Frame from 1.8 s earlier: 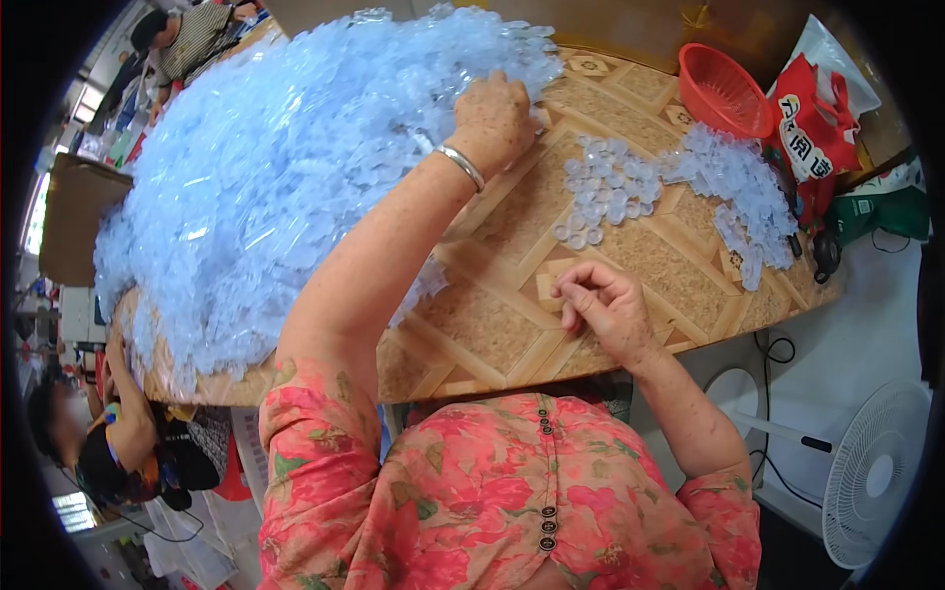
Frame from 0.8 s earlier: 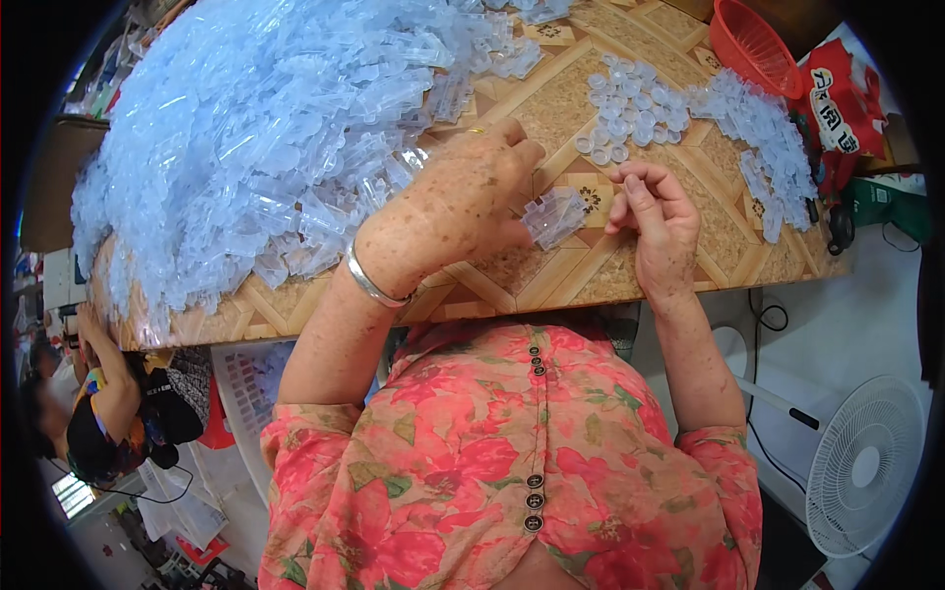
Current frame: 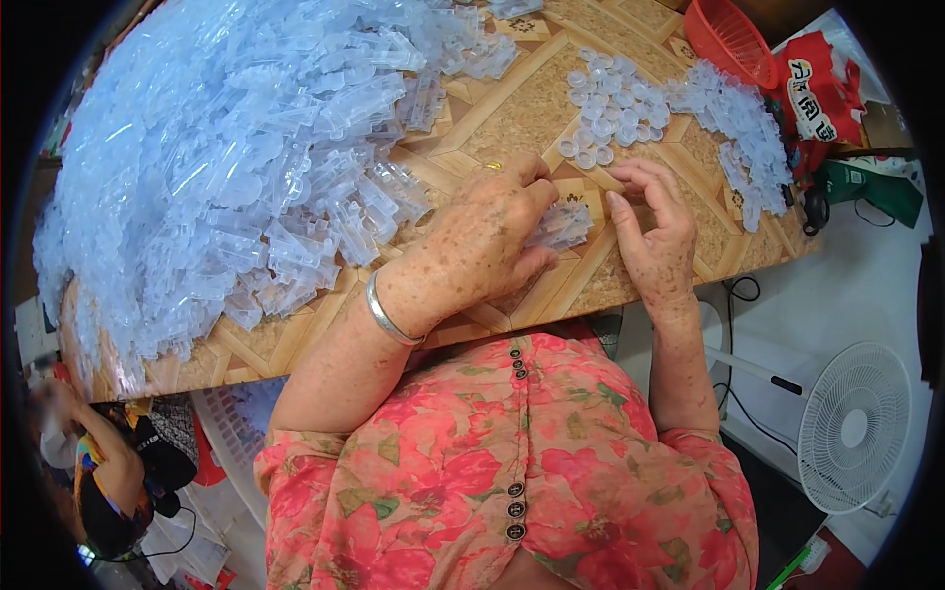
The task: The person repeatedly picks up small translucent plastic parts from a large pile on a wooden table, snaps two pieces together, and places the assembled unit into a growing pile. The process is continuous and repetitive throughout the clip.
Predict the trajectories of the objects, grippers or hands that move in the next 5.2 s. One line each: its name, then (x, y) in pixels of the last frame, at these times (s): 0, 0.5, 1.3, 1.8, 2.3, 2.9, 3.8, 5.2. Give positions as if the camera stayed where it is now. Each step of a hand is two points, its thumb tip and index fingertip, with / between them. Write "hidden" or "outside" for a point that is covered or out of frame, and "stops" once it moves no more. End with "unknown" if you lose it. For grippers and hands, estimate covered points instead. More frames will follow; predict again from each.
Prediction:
translucent plastic casing: (561, 224) (554, 214) (548, 161) (542, 125) (553, 206) (573, 219) (550, 192) (571, 172)
left hand: (539, 253)/(548, 200) (532, 233)/(550, 181) (543, 211)/(543, 160) (514, 157)/(493, 90) (538, 182)/(537, 134) (551, 211)/(530, 120) (537, 215)/(532, 181) (571, 204)/(553, 146)
right hand: (615, 197)/(619, 175) (569, 242)/(579, 191) (539, 88)/(551, 40) (562, 159)/(529, 80) (582, 242)/(550, 156) (550, 264)/(570, 163) (662, 212)/(671, 201) (570, 239)/(581, 123)

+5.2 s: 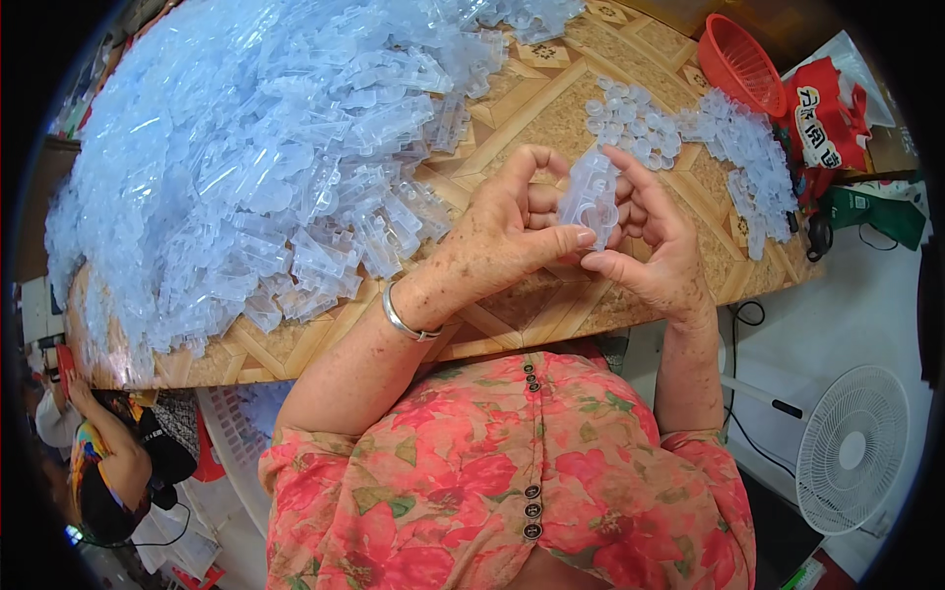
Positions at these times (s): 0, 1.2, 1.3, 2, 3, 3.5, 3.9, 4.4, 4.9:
translucent plastic casing: (589, 199) (589, 203) (589, 204) (589, 210) (580, 229) (578, 223) (575, 224) (578, 229) (581, 234)
left hand: (588, 230)/(573, 173) (595, 245)/(605, 169) (594, 246)/(603, 171) (594, 253)/(609, 188) (560, 241)/(564, 209) (561, 244)/(559, 206) (555, 252)/(560, 204) (551, 247)/(557, 218) (558, 250)/(564, 217)
right hand: (585, 262)/(600, 153) (573, 255)/(605, 162) (573, 256)/(605, 162) (578, 262)/(602, 172) (581, 250)/(596, 214) (606, 220)/(613, 192) (616, 209)/(617, 198) (602, 209)/(591, 182) (603, 214)/(590, 198)

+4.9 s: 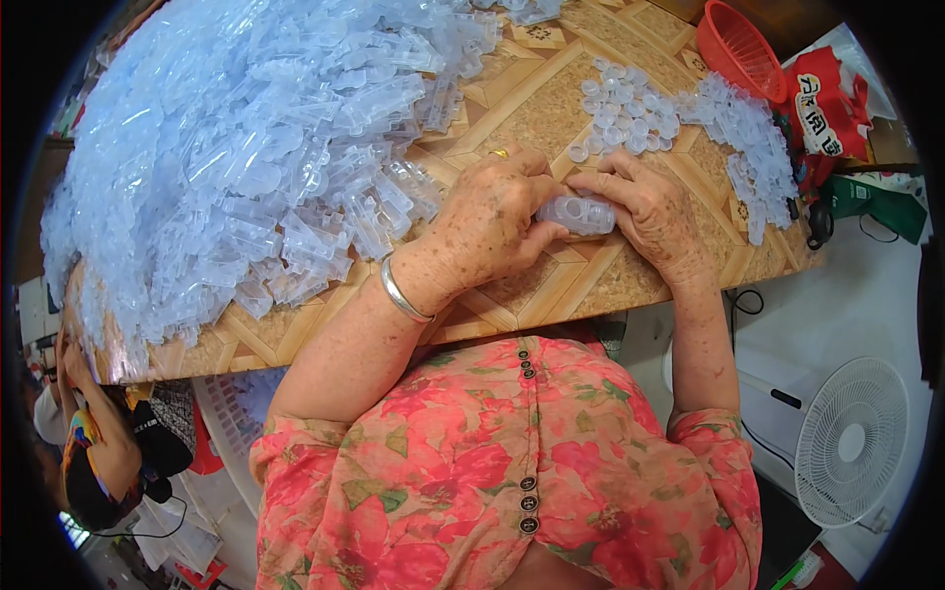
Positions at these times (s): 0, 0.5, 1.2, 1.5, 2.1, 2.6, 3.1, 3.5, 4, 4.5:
translucent plastic casing: (576, 214) (578, 214) (577, 213) (577, 215) (577, 218) (575, 228) (580, 229) (594, 227) (643, 209) (676, 281)
small round translucent cap: hidden (633, 208) hidden hidden hidden hidden hidden (594, 219) (644, 193) (697, 269)
left hand: (552, 231)/(559, 197) (557, 233)/(563, 196) (555, 229)/(561, 199) (556, 229)/(561, 200) (578, 235)/(574, 203) (575, 235)/(582, 222) (572, 238)/(587, 223) (573, 240)/(599, 205) (630, 226)/(636, 182) (651, 276)/(659, 254)
right hand: (599, 195)/(585, 178) (633, 221)/(632, 201) (588, 227)/(591, 200) (581, 225)/(585, 198) (598, 217)/(598, 196) (582, 226)/(585, 224) (577, 226)/(585, 224) (605, 241)/(601, 198) (615, 254)/(687, 184) (637, 304)/(707, 227)

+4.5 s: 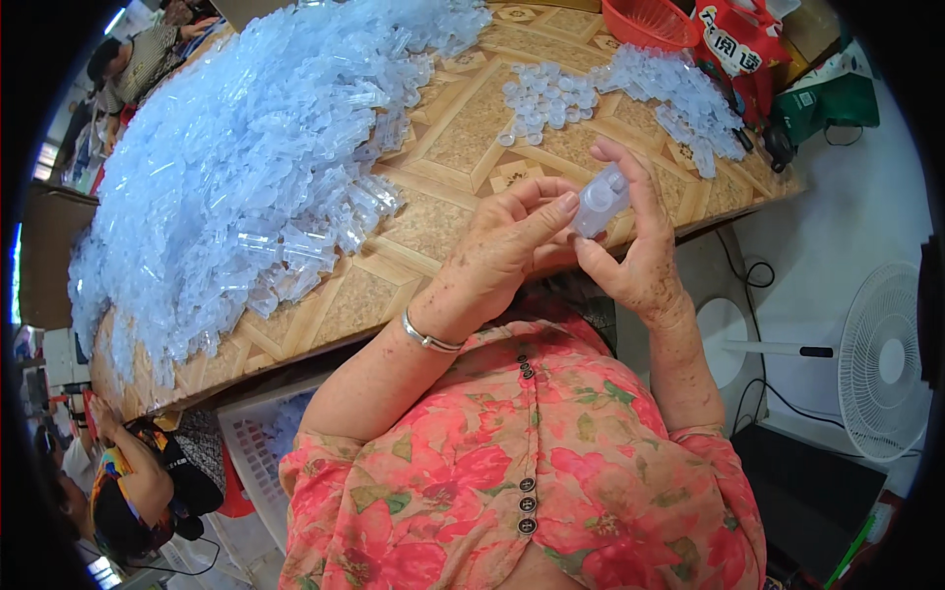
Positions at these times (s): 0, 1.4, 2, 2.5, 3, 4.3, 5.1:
translucent plastic casing: (600, 201) (622, 237) (619, 234) (632, 266) (625, 234) (569, 222) (575, 230)
small round translucent cap: (614, 183) (610, 244) (613, 260) (622, 282) (614, 235) hidden (553, 237)
left hand: (565, 195)/(583, 188) (602, 251)/(614, 190) (593, 269)/(614, 195) (605, 286)/(634, 220) (604, 246)/(616, 197) (559, 255)/(562, 196) (564, 267)/(574, 209)
right hand: (576, 236)/(604, 141) (590, 270)/(641, 183) (620, 243)/(622, 194) (662, 255)/(636, 197) (583, 279)/(651, 177) (561, 259)/(587, 189) (605, 253)/(612, 203)

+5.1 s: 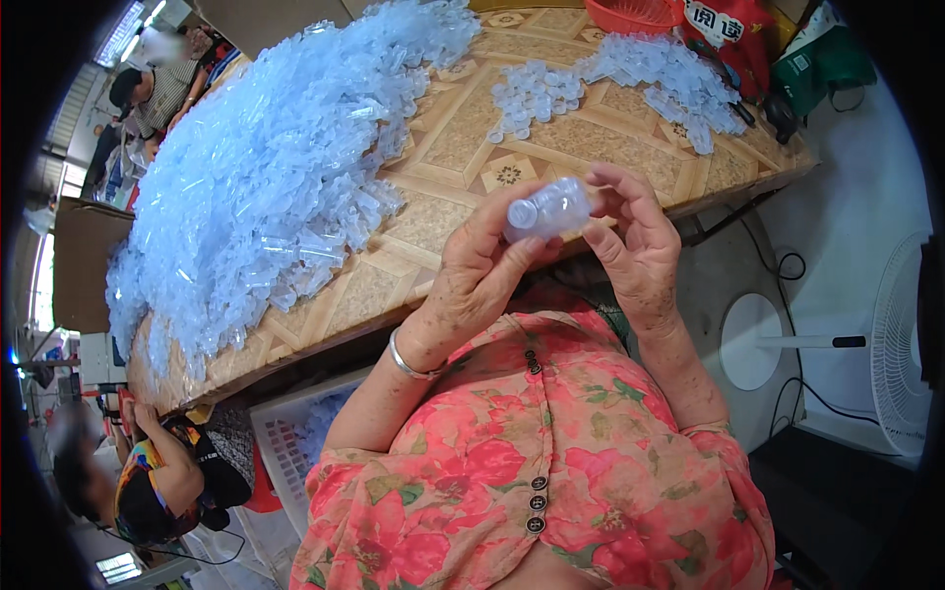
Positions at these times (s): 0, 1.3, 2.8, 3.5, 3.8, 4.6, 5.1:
translucent plastic casing: (551, 209) (547, 253) (579, 211) (575, 214) (576, 214) (568, 210) (541, 214)
small round translucent cap: (521, 215) (580, 205) hidden (596, 166) stops
left hand: (544, 247)/(549, 189) (538, 265)/(541, 236) (555, 210)/(573, 177) (553, 217)/(567, 179) (555, 220)/(569, 181) (560, 237)/(562, 201) (529, 233)/(528, 200)
right hand: (581, 229)/(587, 180) (577, 214)/(579, 194) (558, 251)/(591, 162) (558, 253)/(586, 171) (553, 253)/(588, 173) (547, 244)/(585, 171) (604, 176)/(605, 158)

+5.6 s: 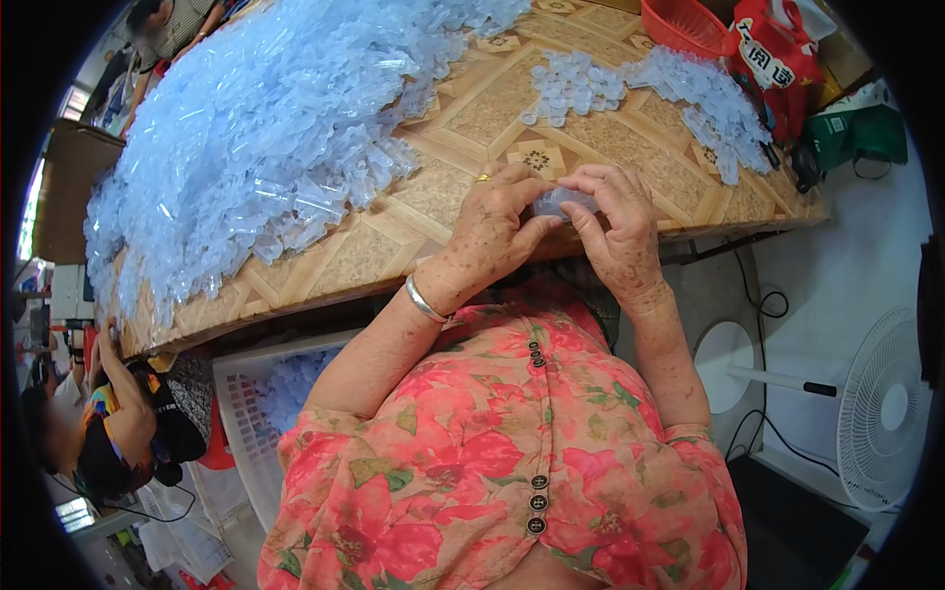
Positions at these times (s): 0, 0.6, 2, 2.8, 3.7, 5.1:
translucent plastic casing: hidden hidden hidden hidden (494, 2) (531, 152)
left hand: (553, 222)/(556, 192) (549, 215)/(551, 188) (530, 214)/(528, 187) (424, 108)/(439, 69) (489, 13)/outside (500, 127)/(546, 148)
right hand: (568, 208)/(571, 185) (564, 199)/(568, 180) (549, 168)/(550, 173) (549, 191)/(550, 188) (547, 208)/(551, 193) (582, 161)/(581, 149)

